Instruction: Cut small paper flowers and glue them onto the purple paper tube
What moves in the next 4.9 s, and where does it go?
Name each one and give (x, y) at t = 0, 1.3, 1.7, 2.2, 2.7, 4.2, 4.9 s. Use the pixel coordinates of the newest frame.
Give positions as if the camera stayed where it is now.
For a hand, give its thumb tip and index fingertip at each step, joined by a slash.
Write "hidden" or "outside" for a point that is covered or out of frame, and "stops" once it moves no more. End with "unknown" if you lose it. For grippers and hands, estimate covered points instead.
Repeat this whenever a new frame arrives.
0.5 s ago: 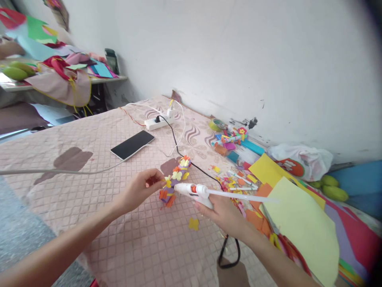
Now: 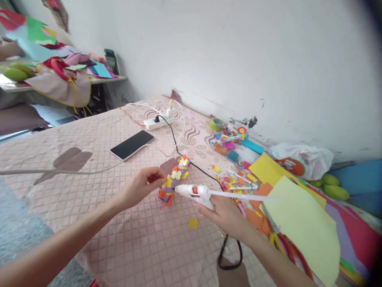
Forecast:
white hot glue gun: (198, 193) (206, 192) (216, 186) (223, 189) (228, 192) (224, 211) (225, 211)
small yellow paper flower: (193, 223) (193, 223) (193, 223) (195, 224) (192, 214) (181, 208) (178, 203)
left hand: (167, 179)/(166, 183) (172, 183)/(172, 176) (181, 196)/(183, 197) (192, 224)/(192, 225) (189, 216)/(187, 216) (171, 208)/(178, 210) (169, 202)/(176, 205)
right hand: (198, 205)/(193, 195) (206, 205)/(201, 192) (215, 199)/(215, 204) (220, 204)/(223, 211) (226, 206)/(233, 219) (224, 228)/(233, 243) (223, 228)/(228, 238)

